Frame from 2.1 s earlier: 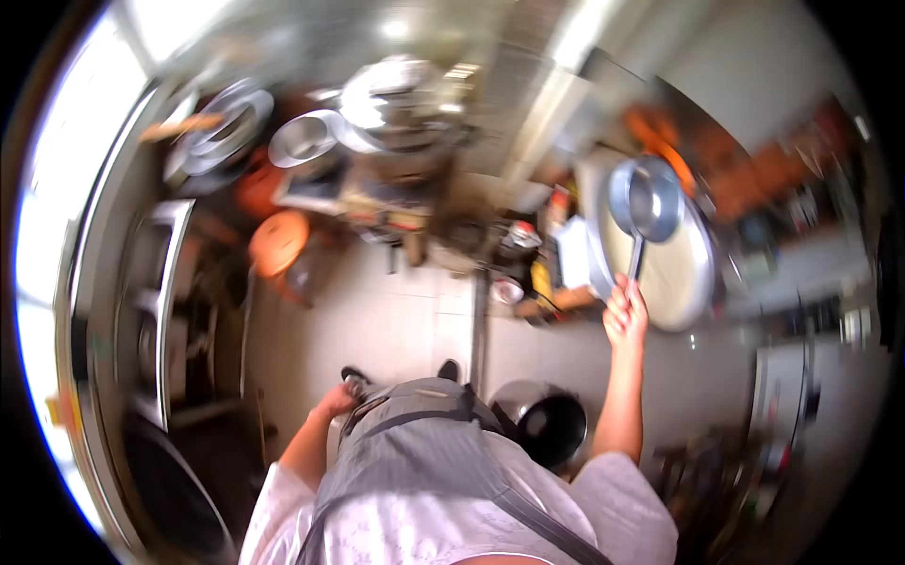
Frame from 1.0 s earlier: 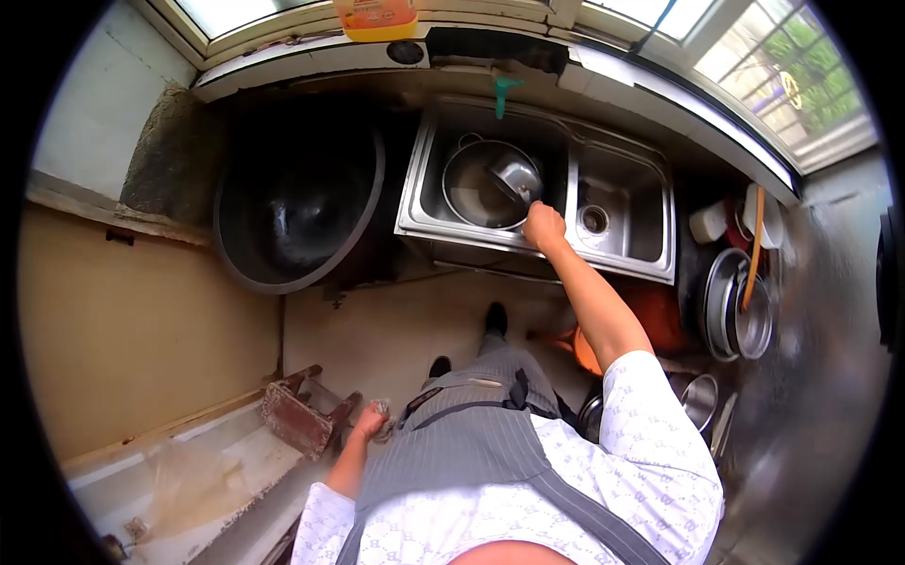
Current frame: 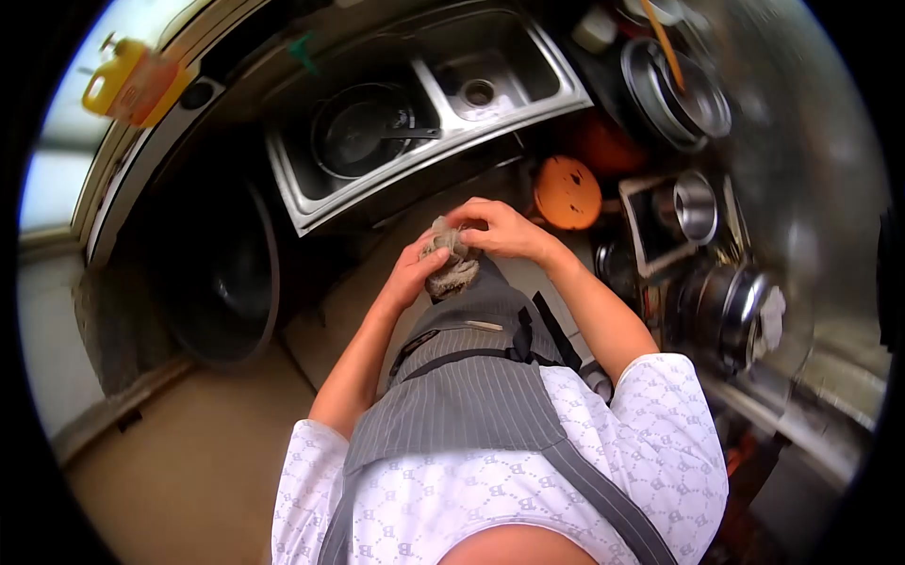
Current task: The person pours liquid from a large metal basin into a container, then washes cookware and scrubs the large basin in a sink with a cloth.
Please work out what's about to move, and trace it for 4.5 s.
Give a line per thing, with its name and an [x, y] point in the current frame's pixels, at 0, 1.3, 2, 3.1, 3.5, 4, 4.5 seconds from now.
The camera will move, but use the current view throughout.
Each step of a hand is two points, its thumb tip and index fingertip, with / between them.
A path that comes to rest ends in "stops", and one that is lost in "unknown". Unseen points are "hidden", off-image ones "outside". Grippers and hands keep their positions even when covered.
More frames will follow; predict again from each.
stained gray-brown rag: [450, 261] [637, 434] [678, 447] [701, 334] [676, 381] [606, 469] [598, 483]
whitish cloth: [769, 321] [769, 321] [769, 321] [790, 316] [734, 431] [623, 490] [592, 497]
left hand: [445, 252]/[458, 241] [646, 437]/[645, 433] [668, 424]/[665, 425] [710, 322]/[703, 323] [691, 371]/[680, 376] [626, 470]/[614, 472] [602, 491]/[600, 478]
right hand: [465, 240]/[449, 219] [652, 422]/[646, 417] [706, 453]/[711, 446] [792, 334]/[790, 336] [739, 457]/[743, 449] [619, 496]/[621, 496] [586, 506]/[585, 501]

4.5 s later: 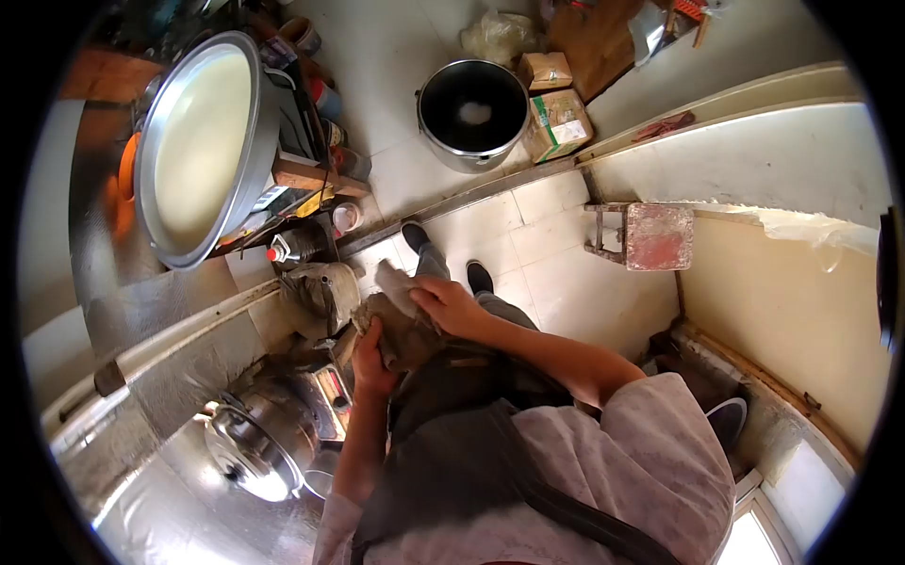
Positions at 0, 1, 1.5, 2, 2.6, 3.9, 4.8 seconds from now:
stained gray-brown rag: [397, 333] [400, 194] [430, 197] [431, 208] [441, 183] [435, 118] [103, 326]
whitish cloth: [396, 285] [418, 182] [447, 193] [446, 207] [450, 190] [448, 109] [318, 68]
tall steel stockpot: [472, 113] [472, 113] [475, 104] [478, 119] [482, 138] [471, 110] [471, 110]
left hand: [391, 330]/[385, 311] [395, 195]/[397, 192] [422, 198]/[419, 196] [426, 209]/[425, 209] [436, 182]/[436, 179] [421, 104]/[434, 115] [90, 341]/[95, 328]
right hand: [414, 296]/[414, 291] [409, 198]/[413, 184] [490, 142]/[507, 157] [500, 164]/[506, 157] [509, 182]/[515, 178] [435, 131]/[454, 114] [319, 39]/[323, 56]

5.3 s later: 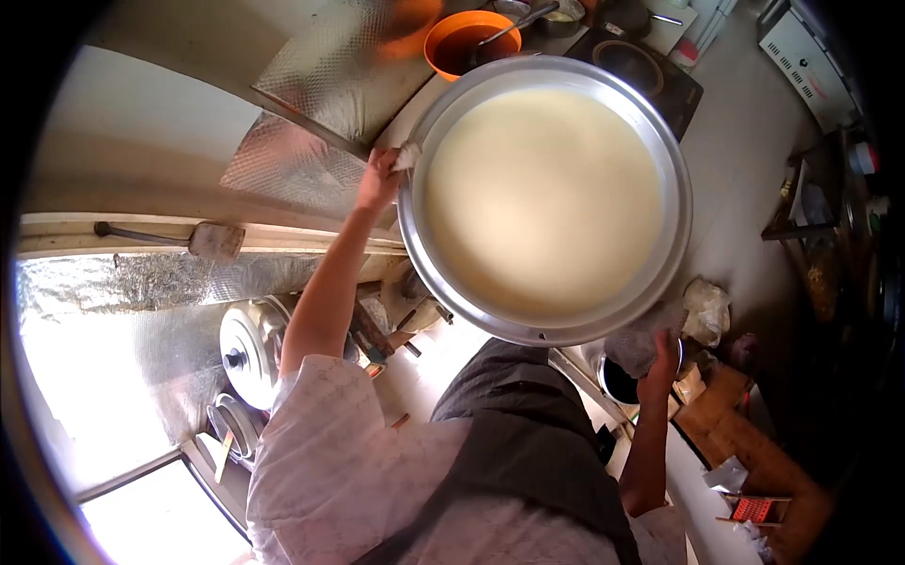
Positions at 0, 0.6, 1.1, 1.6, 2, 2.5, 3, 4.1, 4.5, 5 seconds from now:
stained gray-brown rag: [404, 157] [370, 232] [396, 121] [430, 107] [428, 117] [426, 125] [431, 129] [446, 155] [503, 198] [605, 312]
whitish cloth: [643, 336] [646, 349] [655, 332] [657, 304] [652, 313] [651, 308] [649, 306] [662, 332] [667, 404] [642, 502]
large metal basin: [544, 201] [544, 201] [544, 201] [553, 201] [551, 201] [556, 203] [559, 204] [575, 231] [614, 296] [643, 406]
left hand: [401, 166]/[401, 153] [347, 210]/[357, 207] [400, 107]/[399, 104] [418, 78]/[442, 93] [438, 97]/[446, 109] [447, 94]/[450, 105] [450, 92]/[452, 105] [469, 117]/[474, 122] [534, 161]/[536, 168] [644, 293]/[640, 292]
right hand: [664, 333]/[659, 322] [675, 357]/[663, 338] [675, 339]/[672, 324] [680, 296]/[662, 283] [677, 290]/[670, 280] [671, 274]/[661, 268] [668, 280]/[662, 277] [689, 296]/[678, 298] [700, 377]/[691, 374] [676, 490]/[669, 484]

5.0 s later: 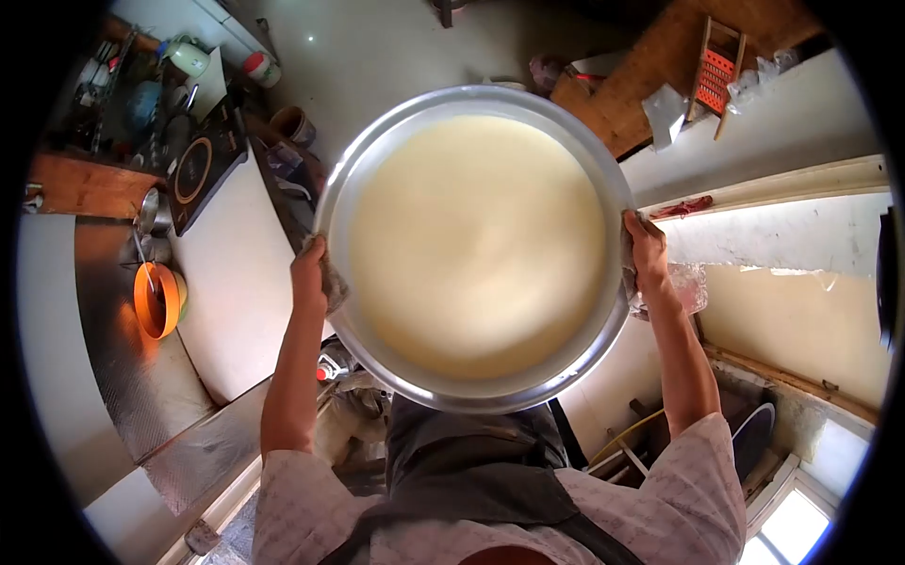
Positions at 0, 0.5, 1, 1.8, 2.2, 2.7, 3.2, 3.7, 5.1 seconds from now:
stained gray-brown rag: [332, 284] [424, 292] [428, 304] [422, 300] [424, 300] [422, 301] stops
whitish cloth: [629, 268] [643, 319] [614, 336] [605, 335] stops
large metal basin: [474, 249] [537, 277] [525, 299] [517, 294] stops
left hand: [317, 238]/[328, 237] [420, 254]/[418, 254] [425, 273]/[424, 275] [420, 268]/[419, 269] [424, 267]/[423, 269] [421, 270]/[420, 272] [421, 271]/[419, 276] [422, 272]/[418, 276] [420, 286]/[419, 281]
right hand: [629, 212]/[620, 219] [650, 276]/[643, 289] [621, 304]/[617, 316] [613, 300]/[608, 313] [612, 301]/[607, 313] [611, 299]/[607, 313] stops

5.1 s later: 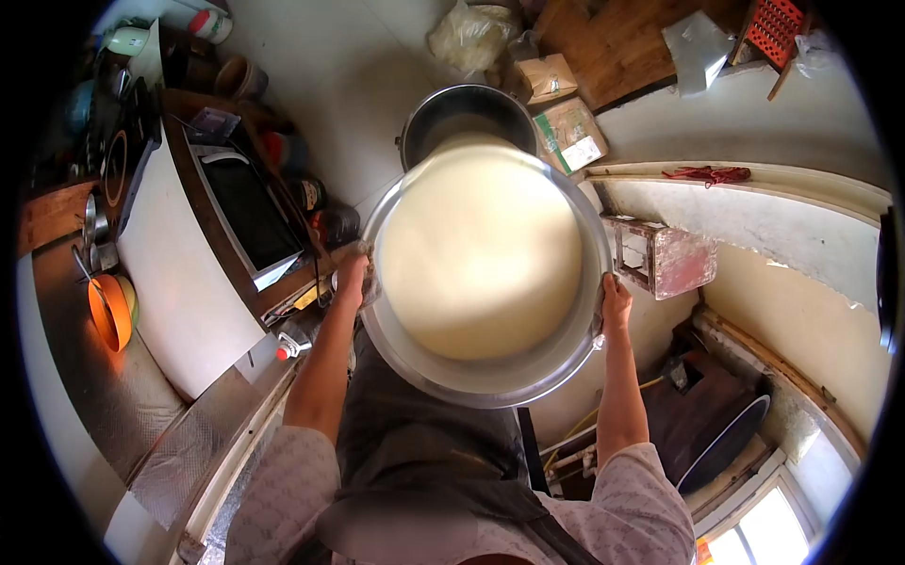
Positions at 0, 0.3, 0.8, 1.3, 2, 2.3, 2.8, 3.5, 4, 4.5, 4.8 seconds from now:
stained gray-brown rag: [369, 288] [370, 289] [370, 292] [370, 291] [371, 296] [371, 296] [370, 299] [371, 301] [369, 303] stops
whitish cloth: [598, 319] [598, 319] [600, 318] [603, 318] [604, 316] [604, 316] [607, 315] [610, 320] [613, 323] [617, 325] [621, 328]
left hand: [366, 262]/[367, 253] [365, 265]/[368, 256] [363, 266]/[366, 261] [362, 263]/[366, 260] [364, 263]/[368, 262] [364, 265]/[368, 262] [362, 267]/[367, 261] [364, 277]/[368, 263] [362, 277]/[367, 261] [359, 276]/[365, 264] [360, 281]/[364, 272]
right hand: [608, 272]/[604, 289] [607, 273]/[605, 287] [610, 270]/[605, 286] [610, 269]/[606, 283] [611, 266]/[607, 278] [612, 264]/[608, 278] [612, 262]/[608, 277] [610, 261]/[611, 275] [613, 261]/[611, 272] [614, 263]/[615, 276] [618, 264]/[618, 277]

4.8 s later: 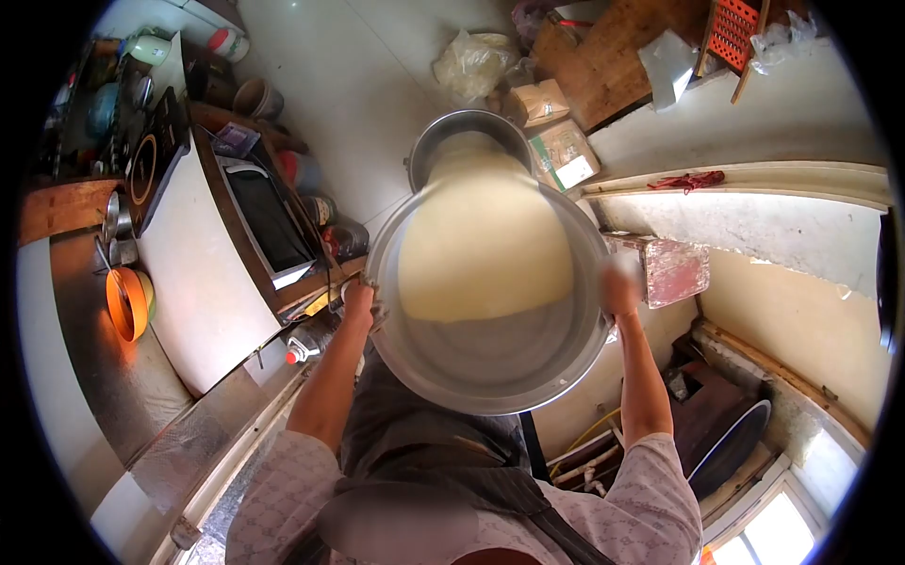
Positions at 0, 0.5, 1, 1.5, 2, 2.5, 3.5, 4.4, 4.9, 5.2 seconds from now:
stained gray-brown rag: [378, 312] [377, 319] [387, 319] [397, 304] [410, 288] [453, 294] [442, 294] [455, 289] [432, 261] [399, 269]
whitish cloth: [611, 329] [631, 314] [656, 296] [674, 241] [666, 128] [577, 37] [566, 15] [596, 21] [700, 284] [645, 324]
large metal basin: [489, 292] [496, 302] [512, 297] [524, 266] [527, 212] [505, 171] [496, 166] [510, 163] [549, 241] [528, 262]
left hand: [370, 285]/[374, 278] [368, 289]/[374, 287] [380, 294]/[385, 290] [389, 275]/[397, 282] [398, 252]/[414, 249] [429, 268]/[441, 265] [421, 267]/[437, 261] [433, 257]/[450, 256] [426, 230]/[433, 242] [396, 245]/[398, 248]
right hand: [605, 268]/[607, 282] [621, 261]/[626, 273] [638, 242]/[642, 249] [640, 192]/[646, 203] [611, 105]/[626, 110] [515, 36]/[526, 34] [507, 17]/[512, 15] [517, 15]/[528, 11] [688, 226]/[684, 232] [654, 275]/[648, 279]

